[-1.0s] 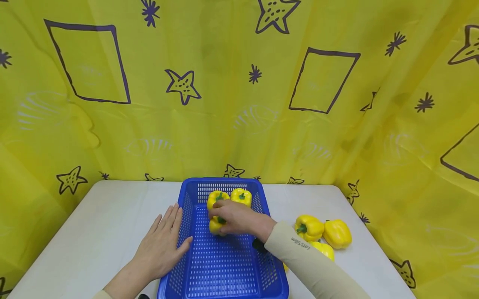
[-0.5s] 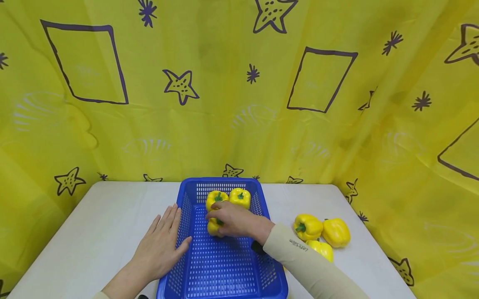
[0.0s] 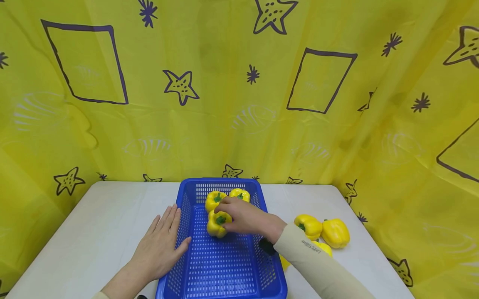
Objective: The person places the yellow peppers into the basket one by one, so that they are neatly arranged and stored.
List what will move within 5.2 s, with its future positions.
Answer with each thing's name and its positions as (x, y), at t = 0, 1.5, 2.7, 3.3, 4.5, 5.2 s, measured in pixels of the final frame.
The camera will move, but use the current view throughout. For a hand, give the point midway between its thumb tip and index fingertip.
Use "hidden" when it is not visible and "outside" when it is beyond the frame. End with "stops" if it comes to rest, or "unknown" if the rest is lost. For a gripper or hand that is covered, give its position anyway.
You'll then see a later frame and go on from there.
right hand: (222, 221) (262, 210) (296, 217) (302, 228) (305, 230) (300, 226)

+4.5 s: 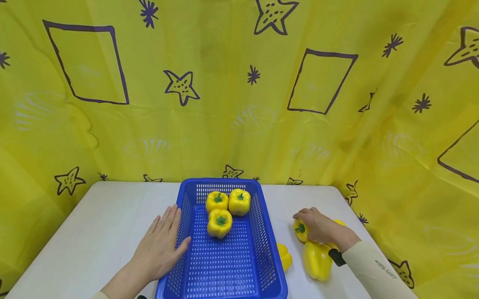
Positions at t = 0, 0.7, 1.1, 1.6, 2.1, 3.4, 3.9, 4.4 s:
yellow bell pepper: (305, 229) (301, 226) (300, 226) (296, 225) (297, 226) (297, 227) (295, 224) (294, 219)
right hand: (305, 231) (301, 226) (299, 225) (299, 223) (298, 224) (295, 228) (294, 222) (293, 218)

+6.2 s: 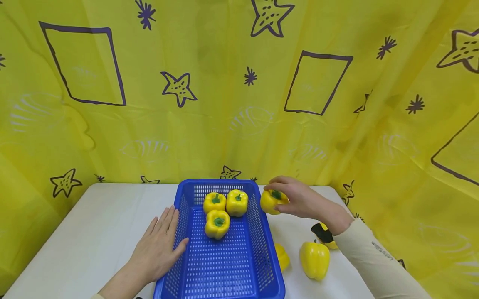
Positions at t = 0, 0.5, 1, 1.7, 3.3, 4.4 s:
yellow bell pepper: (274, 202) (265, 203) (257, 205) (248, 213) (242, 226) (242, 225)
right hand: (273, 201) (265, 202) (256, 205) (247, 213) (241, 229) (261, 214)

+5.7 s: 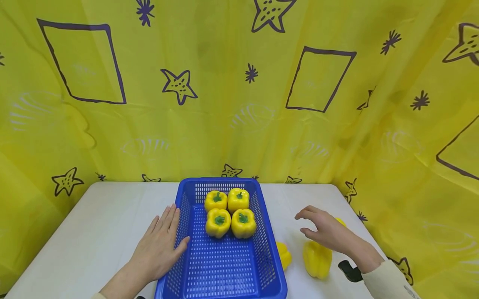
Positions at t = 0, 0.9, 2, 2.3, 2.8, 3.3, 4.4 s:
yellow bell pepper: (317, 259) (316, 256) (314, 251) (308, 244) (306, 242) (309, 244) (306, 230)
right hand: (302, 227) (308, 248) (308, 241) (304, 238) (304, 242) (304, 239) (306, 226)

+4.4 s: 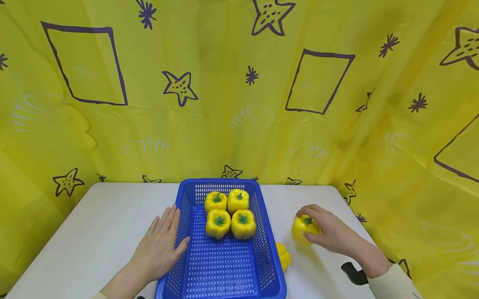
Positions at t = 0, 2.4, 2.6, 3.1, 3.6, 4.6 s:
yellow bell pepper: (305, 230) (270, 211) (263, 213) (250, 221) (239, 229) (219, 246)
right hand: (305, 227) (269, 210) (263, 211) (248, 221) (238, 229) (215, 248)

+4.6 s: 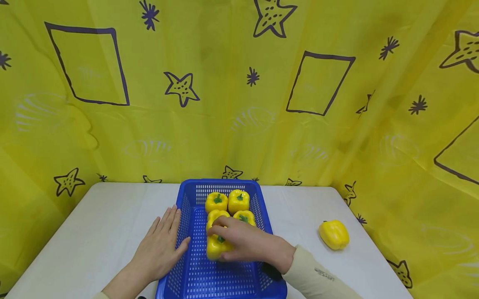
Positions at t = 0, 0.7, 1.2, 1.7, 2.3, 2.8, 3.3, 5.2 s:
right hand: (215, 248) (213, 252) (212, 253) (214, 250) (224, 243) (234, 237) (246, 233) (276, 251)

